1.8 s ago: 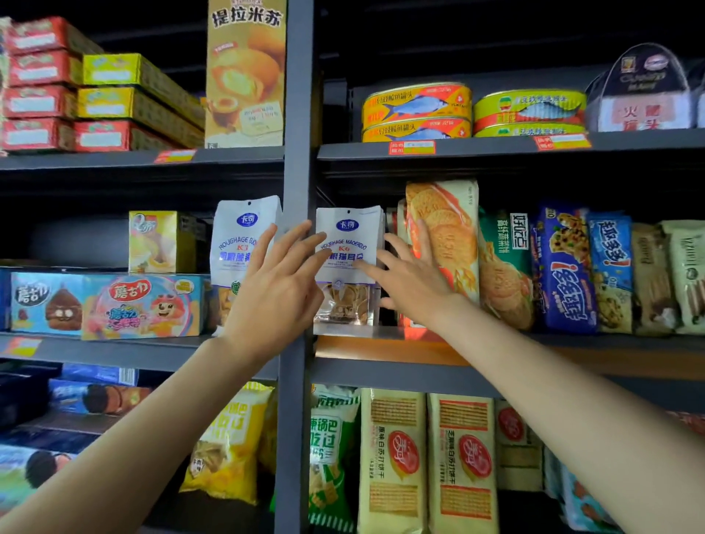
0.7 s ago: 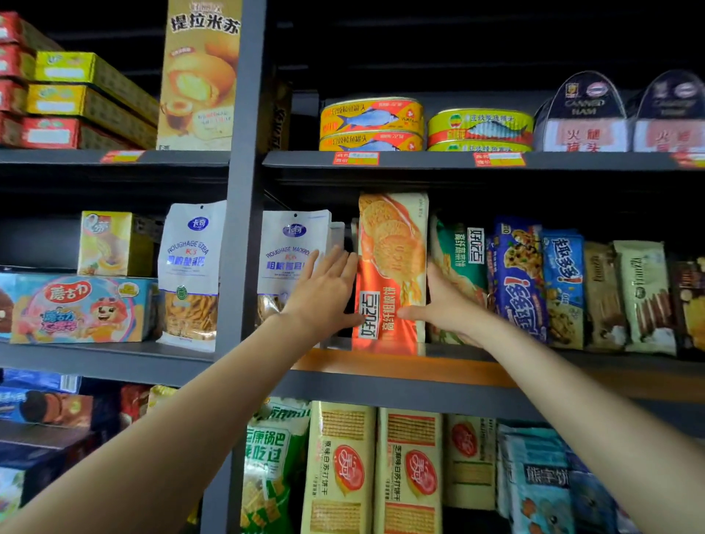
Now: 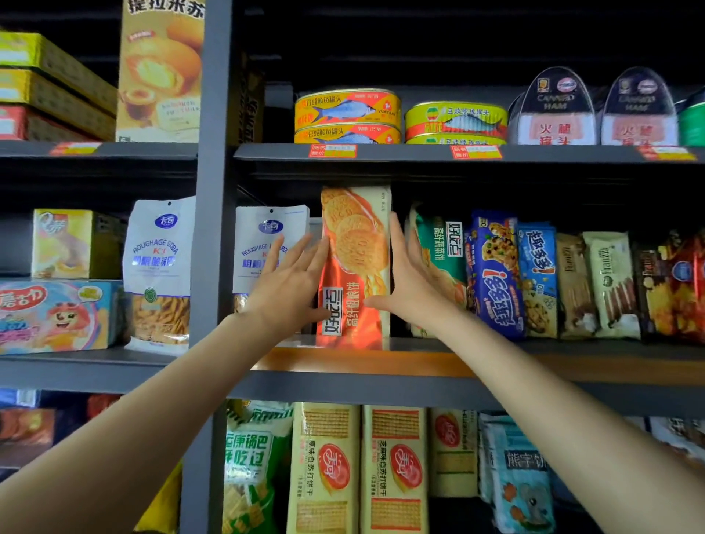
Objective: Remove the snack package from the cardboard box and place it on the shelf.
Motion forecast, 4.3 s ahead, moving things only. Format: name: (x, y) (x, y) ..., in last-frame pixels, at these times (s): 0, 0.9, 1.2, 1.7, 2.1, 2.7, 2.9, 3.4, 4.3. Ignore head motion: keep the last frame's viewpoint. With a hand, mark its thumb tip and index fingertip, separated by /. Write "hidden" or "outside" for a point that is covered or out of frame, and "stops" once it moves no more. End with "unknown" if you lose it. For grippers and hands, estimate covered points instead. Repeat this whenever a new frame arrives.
white K3 snack pouch: (160, 275) (160, 275) (160, 275) (160, 275) (160, 275) (181, 269) (185, 269) (165, 272) (167, 275)
left hand: (337, 304)/(328, 226) (352, 300)/(337, 222) (365, 292)/(359, 220) (211, 254)/(215, 211) (132, 322)/(137, 235) (159, 294)/(157, 235) (156, 284)/(160, 234) (137, 283)/(147, 237) (136, 283)/(144, 238)
right hand: (360, 302)/(394, 213) (373, 316)/(380, 222) (383, 311)/(384, 229) (318, 267)/(334, 202) (162, 258)/(168, 195) (184, 289)/(177, 245) (183, 297)/(182, 265) (174, 269)/(189, 276) (163, 278)/(172, 261)

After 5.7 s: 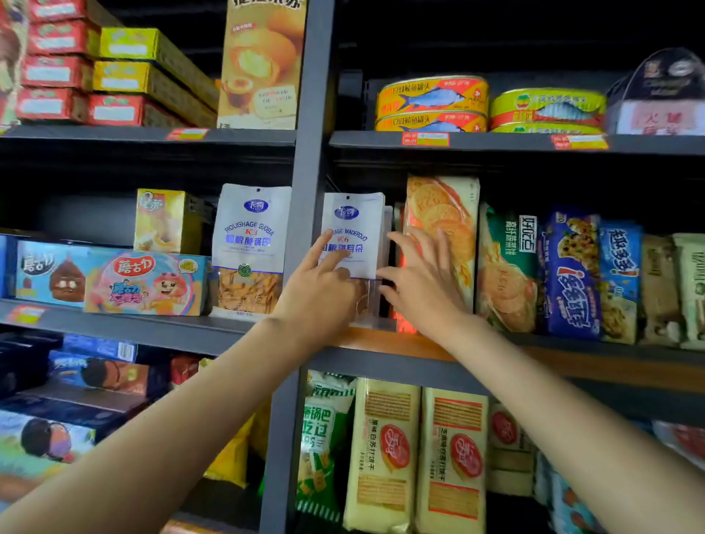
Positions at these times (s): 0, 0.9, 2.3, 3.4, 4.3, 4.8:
orange biscuit pack: (443, 248) (443, 248) (443, 256) (430, 256) (437, 257) (437, 257)
left hand: (345, 292)/(338, 297) (372, 284)/(381, 233) (474, 277)/(442, 198) (422, 286)/(403, 210) (423, 294)/(421, 224) (528, 280)/(531, 242)
right hand: (379, 279)/(374, 267) (449, 303)/(452, 224) (479, 312)/(449, 275) (438, 287)/(462, 227) (456, 307)/(445, 225) (594, 316)/(591, 245)

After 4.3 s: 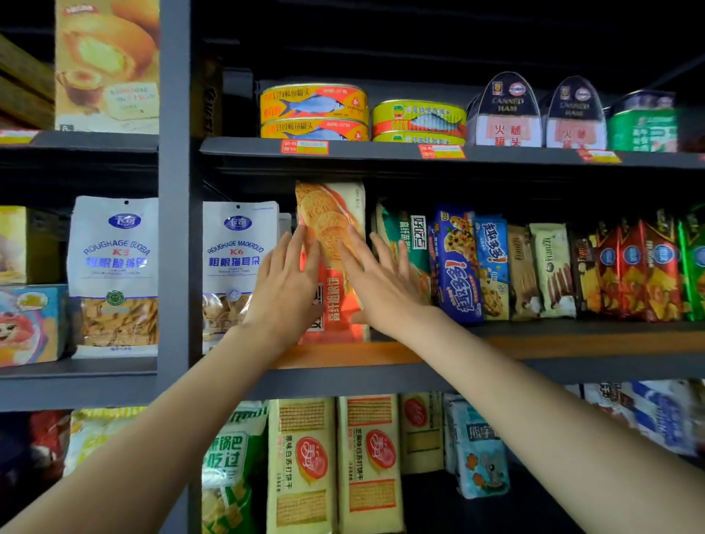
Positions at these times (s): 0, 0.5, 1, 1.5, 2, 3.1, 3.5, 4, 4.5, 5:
left hand: (323, 301)/(314, 232) (415, 277)/(416, 242) (418, 303)/(431, 257) (409, 299)/(424, 261) (399, 304)/(419, 282) (430, 282)/(443, 251) (462, 277)/(456, 223) (459, 284)/(449, 224) (462, 283)/(456, 223) (480, 279)/(477, 221)
right hand: (356, 309)/(337, 232) (472, 301)/(465, 240) (460, 301)/(446, 237) (455, 301)/(440, 237) (458, 294)/(442, 233) (458, 288)/(452, 231) (471, 273)/(467, 222) (462, 267)/(455, 223) (468, 270)/(460, 223) (493, 268)/(486, 222)

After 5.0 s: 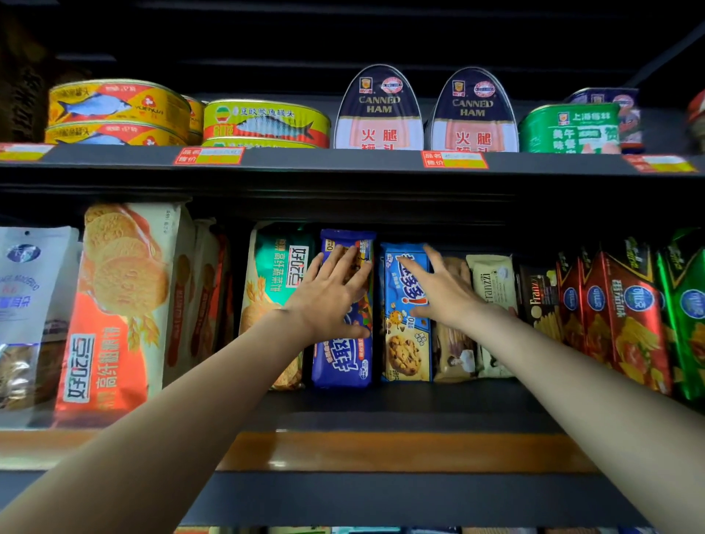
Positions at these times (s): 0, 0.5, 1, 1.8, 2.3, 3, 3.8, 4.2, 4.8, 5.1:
cream Franzzi biscuit pack: (495, 301) (495, 301) (495, 301) (495, 301) (503, 317) (532, 330) (499, 315) stops
left hand: (373, 328)/(372, 252) (366, 325)/(366, 253) (362, 326)/(362, 249) (398, 326)/(416, 291) (421, 358)/(453, 353) (438, 339)/(462, 311) (480, 318)/(499, 275) (488, 325)/(490, 276) (485, 348)/(490, 278) (450, 354)/(474, 285)
right hand: (409, 311)/(401, 253) (409, 315)/(387, 252) (412, 314)/(391, 255) (523, 308)/(466, 295) (515, 300)/(453, 296) (569, 332)/(515, 309) (519, 272)/(505, 253) (511, 282)/(502, 255) (540, 299)/(528, 258) (550, 324)/(530, 272)

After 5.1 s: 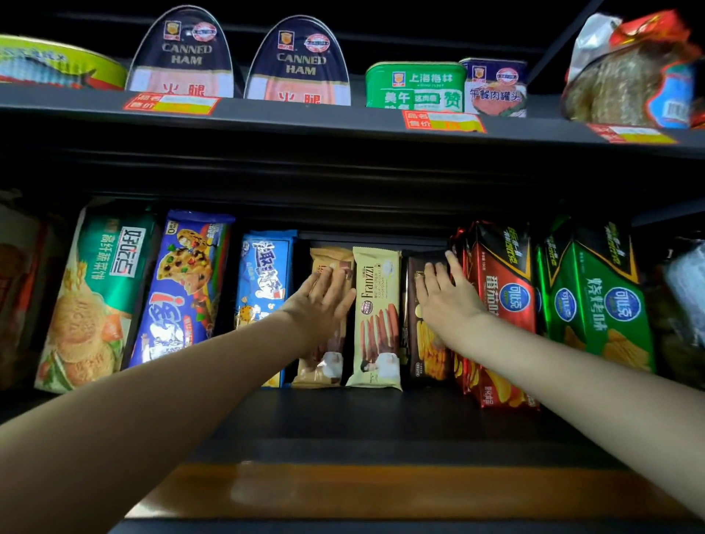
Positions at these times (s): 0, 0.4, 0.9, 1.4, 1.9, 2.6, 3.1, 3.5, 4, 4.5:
left hand: (320, 357)/(353, 280) (321, 343)/(343, 269) (315, 345)/(337, 275) (312, 354)/(337, 269) (390, 333)/(404, 291) (378, 362)/(410, 294) (372, 348)/(403, 281) (320, 330)/(339, 272) (299, 351)/(343, 294) (305, 342)/(348, 293)
right hand: (436, 325)/(420, 267) (430, 303)/(417, 256) (382, 361)/(368, 277) (390, 352)/(374, 269) (523, 317)/(482, 263) (521, 323)/(489, 289) (483, 312)/(465, 294) (447, 313)/(421, 292) (374, 342)/(357, 262) (372, 343)/(367, 257)

